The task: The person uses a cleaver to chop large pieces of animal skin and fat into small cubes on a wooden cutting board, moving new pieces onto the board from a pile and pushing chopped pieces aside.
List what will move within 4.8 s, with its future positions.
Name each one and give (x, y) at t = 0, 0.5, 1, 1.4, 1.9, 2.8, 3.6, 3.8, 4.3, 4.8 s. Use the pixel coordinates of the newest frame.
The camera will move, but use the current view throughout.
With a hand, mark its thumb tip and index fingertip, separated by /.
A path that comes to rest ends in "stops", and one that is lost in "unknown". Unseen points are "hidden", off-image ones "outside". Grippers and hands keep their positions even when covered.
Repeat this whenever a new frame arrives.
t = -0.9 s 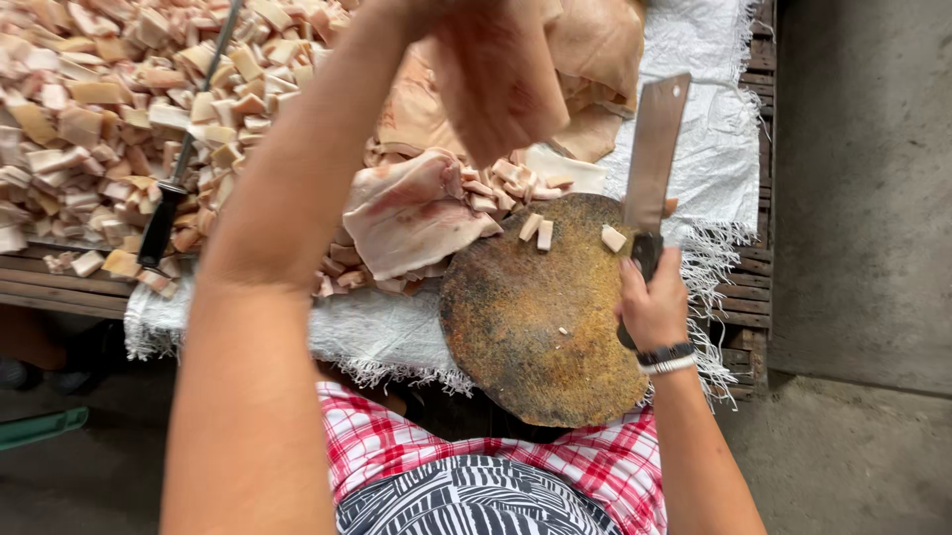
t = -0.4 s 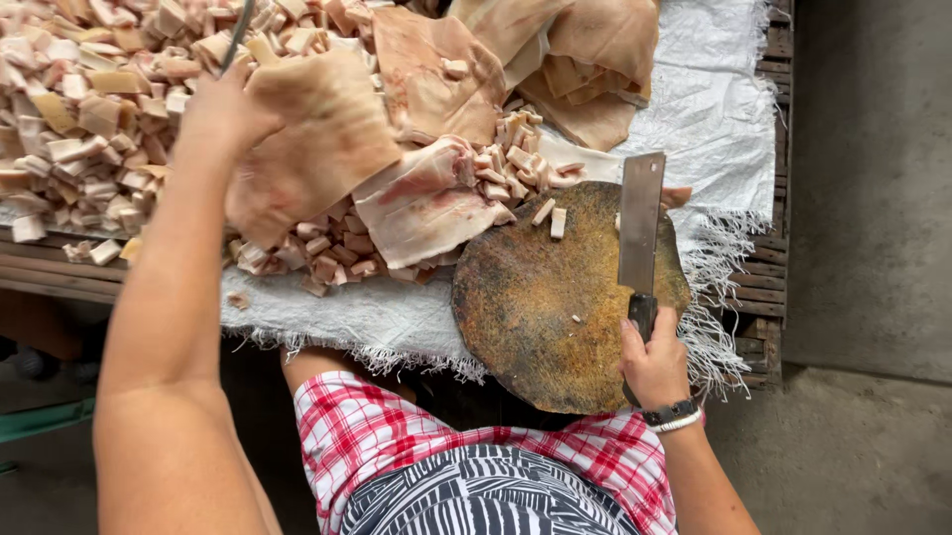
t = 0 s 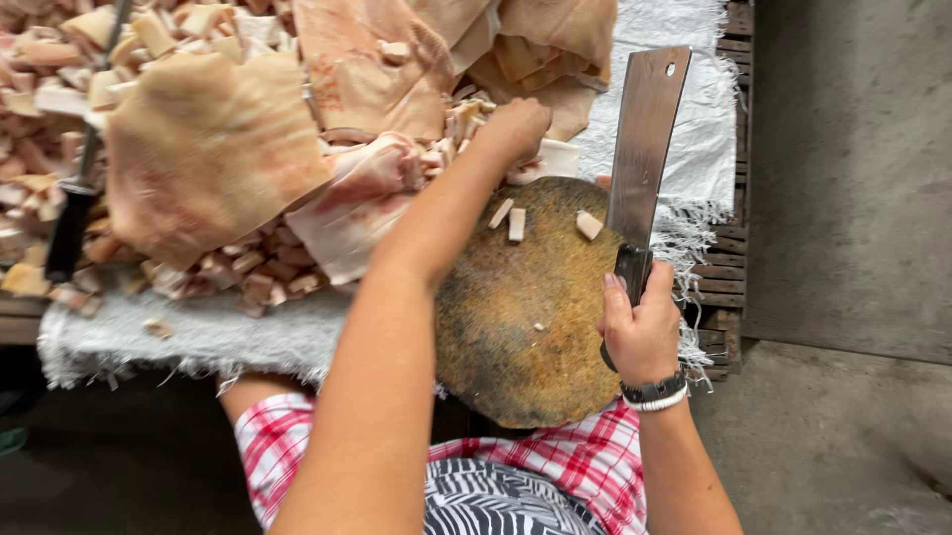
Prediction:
steel cleaver with black handle: (643, 178) (660, 186) (564, 258) (533, 307) (555, 295) (542, 325) (524, 325) (520, 330) (546, 277) (516, 336)
white strip of pork fat: (552, 159) (575, 143) (427, 91) hidden (400, 471) (388, 429) (373, 457) (367, 487) (381, 466) (390, 448)
left hand: (527, 145)/(543, 129) (515, 161)/(520, 146) (443, 41)/(441, 29) (483, 218)/(494, 187) (419, 302)/(425, 299) (415, 328)/(420, 331) (428, 333)/(434, 332) (444, 346)/(450, 341) (441, 336)/(451, 335) (445, 338)/(455, 337)
right hand: (608, 279)/(627, 280) (626, 287)/(643, 283) (561, 348)/(574, 343) (550, 372)/(560, 365) (557, 379)/(574, 362) (559, 417)/(578, 398) (544, 418)/(568, 404) (539, 422)/(563, 407) (556, 389)/(575, 370) (551, 422)/(570, 402)

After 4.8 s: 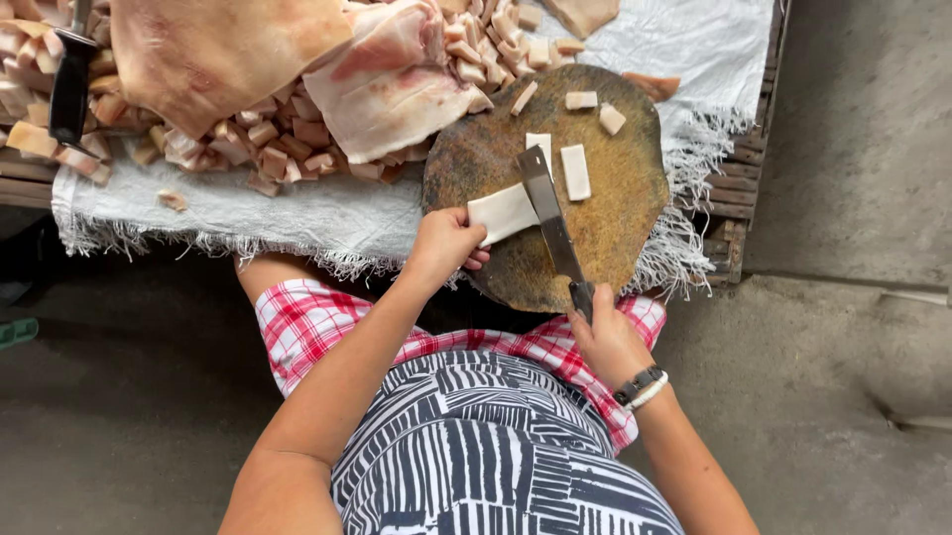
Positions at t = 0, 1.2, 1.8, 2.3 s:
steel cleaver with black handle: (552, 226) (621, 169) (541, 222) (587, 206)
white strip of pork fat: (503, 214) (512, 196) (509, 212) (530, 207)
left hand: (481, 224)/(489, 226) (509, 212)/(486, 185) (504, 215)/(497, 206) (521, 225)/(508, 202)
right hand: (578, 307)/(597, 292) (599, 296)/(622, 280) (565, 314)/(581, 304) (584, 302)/(603, 287)

